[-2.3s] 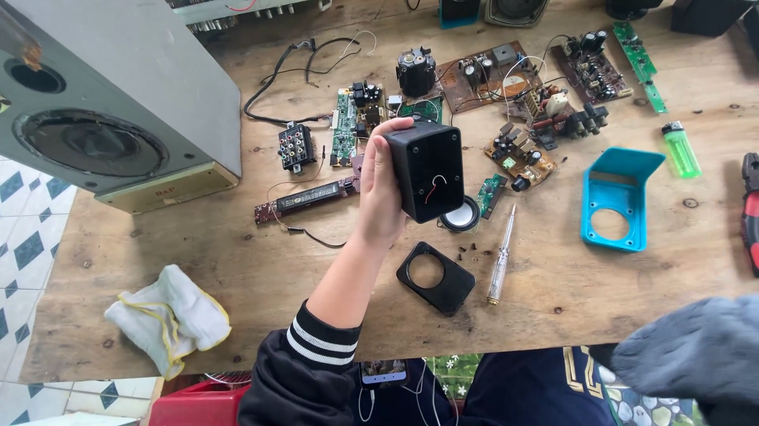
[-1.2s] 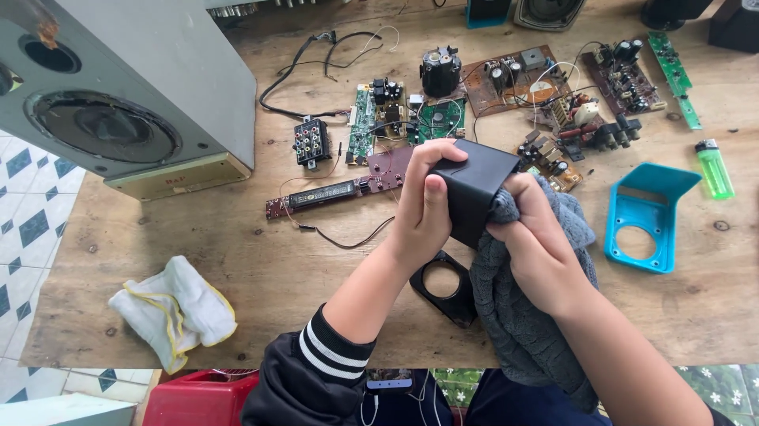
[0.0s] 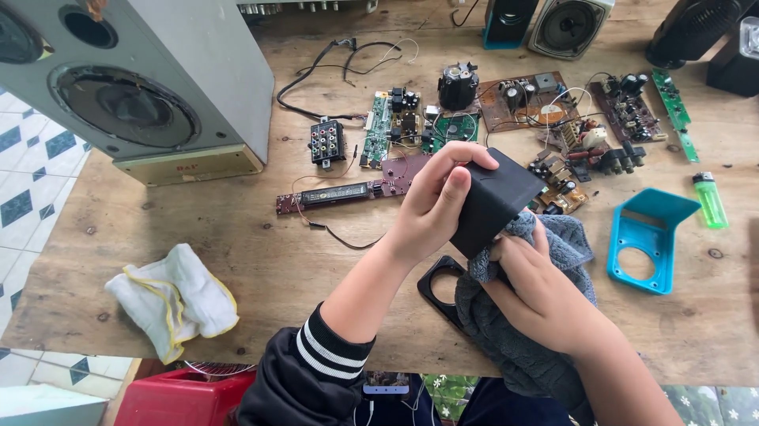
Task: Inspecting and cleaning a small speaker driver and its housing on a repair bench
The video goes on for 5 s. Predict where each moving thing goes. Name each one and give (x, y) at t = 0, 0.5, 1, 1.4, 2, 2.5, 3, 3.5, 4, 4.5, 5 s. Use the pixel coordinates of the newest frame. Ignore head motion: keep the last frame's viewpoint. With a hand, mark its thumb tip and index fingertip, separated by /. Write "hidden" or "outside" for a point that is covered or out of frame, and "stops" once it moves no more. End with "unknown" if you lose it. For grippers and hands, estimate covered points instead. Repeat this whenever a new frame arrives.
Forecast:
black plastic speaker housing: (493, 199) (465, 167) (485, 179) (432, 157) (448, 178) (462, 184) (492, 194) (449, 165) (469, 186) (474, 186) (485, 195)
dark grey towel: (522, 314) (521, 288) (526, 292) (536, 273) (528, 272) (528, 279) (534, 289) (530, 271) (529, 296) stops
left hand: (460, 172)/(491, 167) (419, 141)/(451, 139) (442, 151)/(482, 149) (374, 123)/(413, 117) (433, 137)/(462, 131) (449, 140)/(475, 128) (502, 182)/(495, 142) (431, 137)/(447, 118) (473, 168)/(478, 130) (489, 178)/(483, 136) (498, 190)/(492, 142)
right hand: (488, 274)/(490, 275) (444, 253)/(475, 231) (485, 251)/(486, 249) (525, 225)/(517, 225) (496, 216)/(481, 184) (490, 226)/(477, 204) (489, 219)/(496, 217) (527, 215)/(507, 199) (478, 240)/(475, 225) (473, 236)/(479, 223) (464, 243)/(479, 230)

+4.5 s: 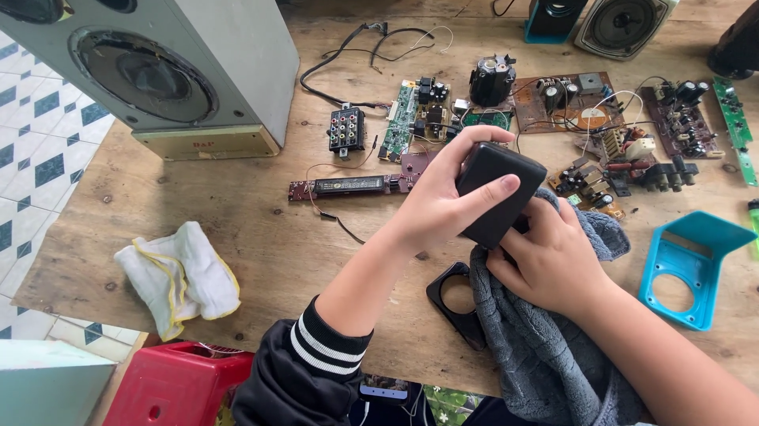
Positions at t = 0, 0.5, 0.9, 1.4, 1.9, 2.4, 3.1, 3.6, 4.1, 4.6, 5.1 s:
black plastic speaker housing: (499, 194) (512, 206) (488, 191) (473, 189) (512, 215) (489, 195) (468, 193) (490, 211) (468, 178) (469, 210) (467, 194)
dark grey towel: (548, 319) (547, 321) (544, 311) (542, 306) (546, 317) (541, 308) (549, 307) (552, 319) (556, 299) (553, 313) (550, 312)
left hand: (518, 187)/(516, 139) (527, 202)/(526, 146) (491, 161)/(500, 131) (460, 136)/(493, 129) (518, 187)/(536, 154) (485, 163)/(503, 147) (457, 141)/(484, 145) (489, 173)/(503, 175) (452, 136)/(476, 137) (477, 162)/(491, 162) (461, 144)/(487, 141)
right hand: (492, 248)/(499, 234) (481, 255)/(499, 242) (497, 246)/(516, 234) (506, 246)/(518, 212) (499, 243)/(512, 222) (514, 227)/(515, 205) (521, 241)/(510, 215) (506, 240)/(506, 217) (534, 224)/(534, 197) (505, 242)/(499, 211) (512, 231)/(511, 197)

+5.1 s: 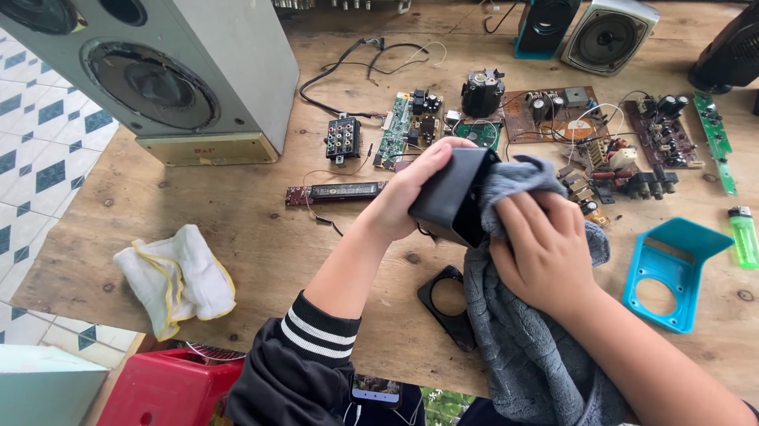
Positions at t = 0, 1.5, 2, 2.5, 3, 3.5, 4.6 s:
black plastic speaker housing: (455, 195) (458, 192) (485, 220) (462, 184) (495, 212) (504, 212) (514, 195)
dark grey towel: (534, 308) (535, 313) (541, 321) (538, 300) (539, 321) (541, 320) (558, 306)
left hand: (449, 147)/(474, 145) (451, 150)/(475, 146) (486, 180)/(512, 171) (449, 148)/(472, 147) (489, 173)/(516, 163) (522, 205)/(523, 163) (517, 188)/(523, 146)
right hand: (498, 231)/(497, 198) (498, 234)/(498, 194) (509, 242)/(506, 231) (526, 233)/(523, 214) (487, 264)/(498, 255) (493, 254)/(499, 249) (511, 234)/(506, 233)

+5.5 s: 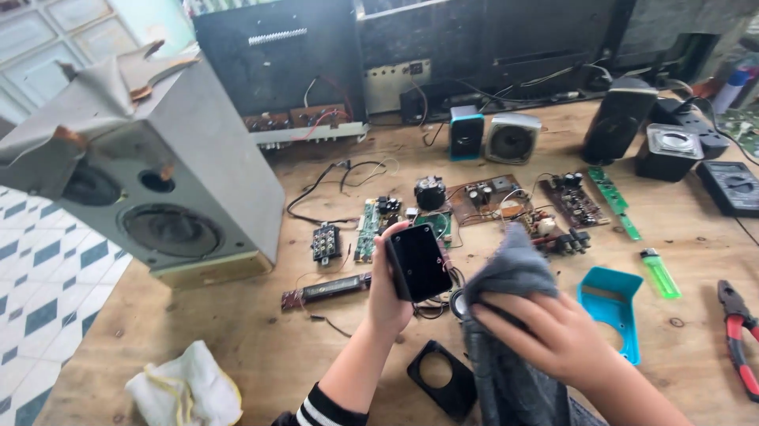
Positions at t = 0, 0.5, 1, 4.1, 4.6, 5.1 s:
black plastic speaker housing: (419, 263) (429, 280) (425, 281) (440, 279) stops
dark grey towel: (512, 337) (696, 417) (730, 404) (610, 362) stops
left hand: (376, 238)/(408, 225) (397, 242)/(430, 235) (399, 247)/(433, 242) (415, 243)/(450, 241) stops
right hand: (505, 328)/(481, 310) (748, 348)/(743, 334) outside/(757, 327) unknown

